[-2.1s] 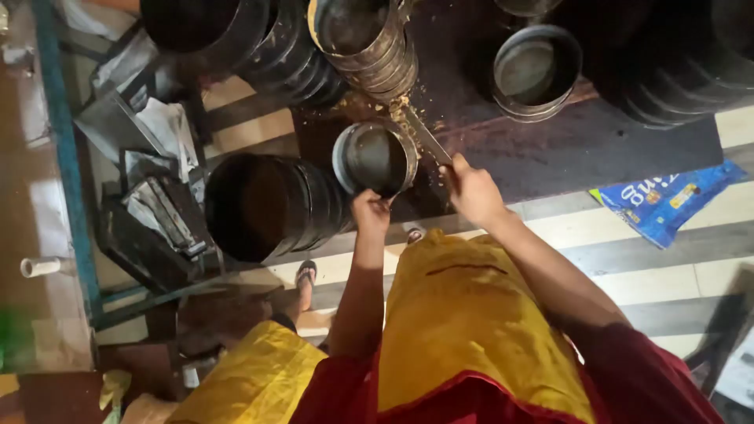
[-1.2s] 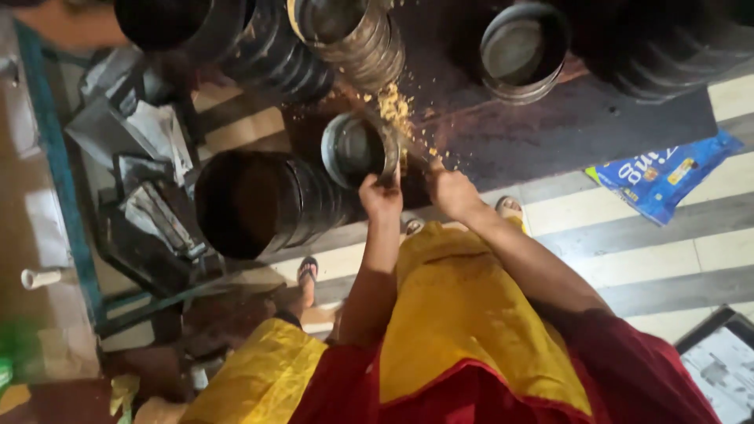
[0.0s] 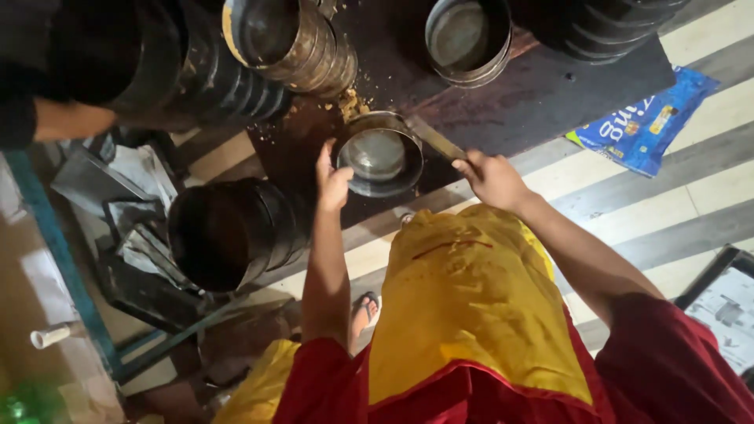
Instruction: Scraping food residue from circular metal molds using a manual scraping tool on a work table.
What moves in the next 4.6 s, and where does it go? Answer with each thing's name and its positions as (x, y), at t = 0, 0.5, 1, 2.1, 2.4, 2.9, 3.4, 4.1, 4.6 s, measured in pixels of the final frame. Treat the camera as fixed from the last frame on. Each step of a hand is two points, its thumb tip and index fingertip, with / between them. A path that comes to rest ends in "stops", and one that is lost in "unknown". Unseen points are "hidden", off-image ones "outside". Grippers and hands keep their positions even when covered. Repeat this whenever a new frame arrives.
long metal scraping knife: (441, 144) (449, 131) (449, 138) (428, 137) (431, 159) (434, 122) (375, 162) (388, 148) (508, 192)
small round metal mold: (378, 155) (407, 139) (409, 132) (403, 135) (400, 133) (361, 149) (340, 149) (333, 162) (469, 38)
left hand: (351, 172)/(340, 136) (403, 125)/(403, 91) (406, 120)/(411, 98) (399, 123)/(381, 106) (388, 137)/(378, 115) (363, 160)/(328, 144) (353, 169)/(359, 164) (362, 180)/(372, 187) (431, 52)/(423, 65)
right hand: (456, 163)/(468, 165) (464, 140)/(467, 132) (463, 148)/(466, 143) (446, 152)/(444, 139) (452, 149)/(453, 138) (432, 138)/(441, 147) (398, 176)/(410, 173) (402, 163)/(409, 159) (518, 211)/(519, 210)

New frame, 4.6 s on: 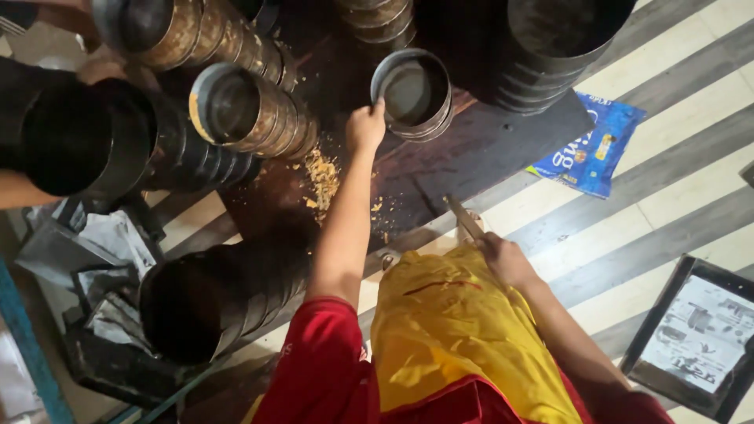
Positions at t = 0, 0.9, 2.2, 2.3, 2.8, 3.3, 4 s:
long metal scraping knife: (469, 224) (428, 143) (417, 166) (399, 181) (438, 175) (408, 190) (412, 185)
small round metal mold: (230, 106) (230, 106) (230, 106) (230, 106) (284, 163) (361, 200) (373, 175)
left hand: (380, 102)/(375, 114) (264, 156)/(267, 156) (278, 166)/(282, 170) (247, 155)/(258, 159) (280, 183)/(249, 162) (353, 193)/(366, 157) (376, 145)/(385, 137)
right hand: (480, 242)/(482, 240) (445, 161)/(439, 152) (435, 186)/(441, 179) (410, 187)/(413, 179) (451, 195)/(450, 186) (427, 196)/(422, 190) (425, 186)/(434, 191)

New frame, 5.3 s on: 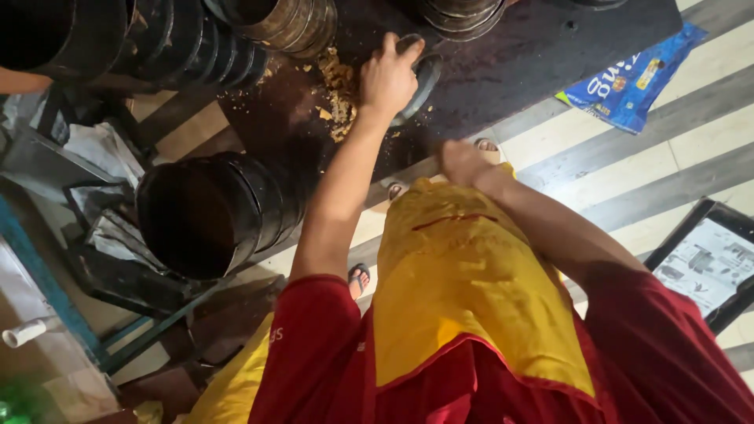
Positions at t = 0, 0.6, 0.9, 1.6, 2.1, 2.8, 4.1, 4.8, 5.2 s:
long metal scraping knife: (431, 141) (433, 114) (432, 112) (402, 90) (442, 120) (423, 138) (391, 115) (379, 133) (381, 120)
small round metal mold: (412, 80) (410, 85) (402, 95) (353, 94) (393, 105) (396, 111) (349, 154) (345, 172) (338, 167)
left hand: (404, 71)/(420, 41) (397, 79)/(410, 42) (392, 109)/(392, 62) (347, 116)/(327, 111) (384, 99)/(365, 81) (385, 127)/(379, 94) (337, 158)/(278, 127) (316, 188)/(266, 168) (312, 187)/(268, 176)
right hand: (454, 152)/(456, 152) (438, 143)/(436, 140) (449, 113)/(452, 104) (408, 90)/(406, 101) (458, 138)/(457, 136) (440, 129)/(444, 121) (417, 139)/(418, 125) (410, 136)/(422, 126) (410, 132)/(428, 125)

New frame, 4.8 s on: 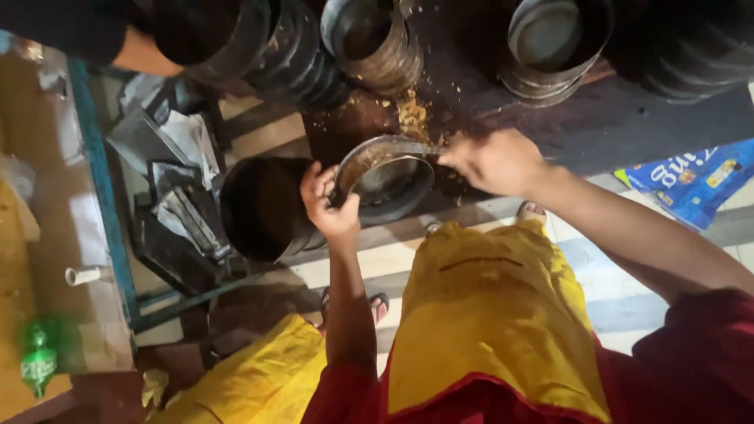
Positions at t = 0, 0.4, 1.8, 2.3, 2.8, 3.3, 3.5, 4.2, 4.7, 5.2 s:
long metal scraping knife: (422, 150) (426, 138) (472, 149) (469, 169) (479, 160) (519, 144) (495, 149) (546, 203) (597, 88) (600, 9)
small round metal mold: (384, 179) (379, 173) (447, 139) (444, 147) (451, 148) (420, 129) (448, 143) (511, 45) (514, 21) (518, 23)
left hand: (354, 189)/(316, 163) (351, 188)/(316, 170) (438, 145)/(441, 107) (447, 131)/(444, 99) (440, 150)/(443, 109) (427, 149)/(404, 141) (436, 165)/(424, 161) (476, 21)/(469, 24) (484, 11)/(476, 7) outside/(476, 4)
right hand: (449, 156)/(462, 150) (450, 152)/(467, 149) (489, 164)/(489, 158) (487, 187)/(488, 180) (502, 166)/(505, 162) (494, 148)/(498, 163) (494, 147)/(497, 162) (547, 217)/(540, 227) (581, 109)/(580, 135) (581, 12)/(567, 27)

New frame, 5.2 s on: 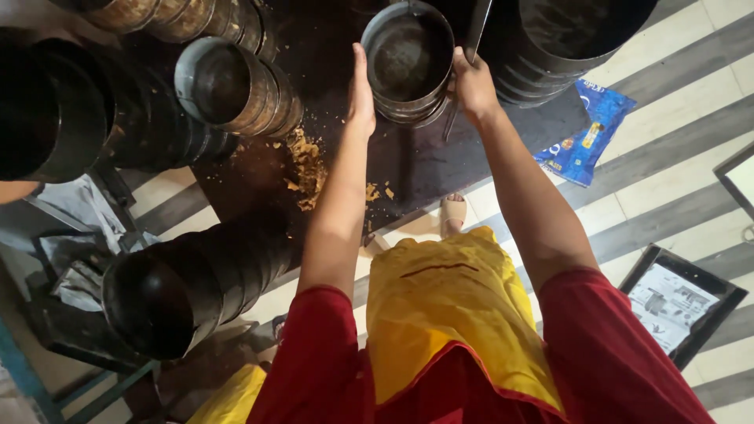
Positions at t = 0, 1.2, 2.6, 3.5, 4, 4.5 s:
long metal scraping knife: (474, 41) (432, 150) (376, 191) (385, 205) (380, 190) (388, 163)
small round metal mold: (406, 54) (399, 72) stops
small round metal mold: (218, 82) (205, 95) (353, 175) (361, 175) (355, 180) (348, 168)
left hand: (356, 50)/(360, 48) (221, 121)/(225, 131) (347, 151)/(338, 129) (355, 166)/(349, 135) (339, 176)/(329, 150) (344, 181)/(324, 159)
right hand: (457, 48)/(449, 62) (424, 138)/(407, 140) (392, 171)/(398, 154) (405, 189)/(408, 177) (400, 198)/(401, 188) (400, 169)/(402, 157)

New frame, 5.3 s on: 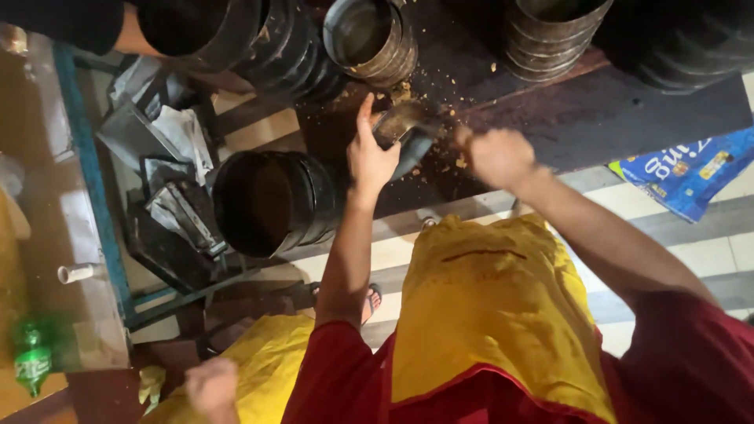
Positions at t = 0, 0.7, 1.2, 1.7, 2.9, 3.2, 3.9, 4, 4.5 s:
long metal scraping knife: (441, 127) (485, 101) (485, 128) (471, 153) (408, 131) (450, 134) (525, 175) (520, 176) (476, 134)
small round metal mold: (404, 137) (421, 133) (455, 113) (444, 122) (374, 144) (386, 134) outside stops
small round metal mold: (362, 33) (362, 33) (362, 33) (362, 33) (362, 33) (362, 33) (362, 33) (362, 33) (431, 136)
left hand: (398, 140)/(367, 95) (407, 130)/(382, 97) (446, 109)/(447, 76) (439, 109)/(424, 95) (392, 157)/(396, 150) (372, 143)/(375, 133) (328, 49)/(339, 77) (319, 62)/(323, 92) (423, 113)/(429, 84)
right hand: (467, 151)/(465, 141) (504, 131)/(511, 121) (495, 148)/(497, 136) (494, 150)/(496, 137) (423, 161)/(433, 158) (459, 153)/(468, 157) (532, 199)/(536, 201) (527, 200)/(532, 199) (492, 155)/(492, 133)

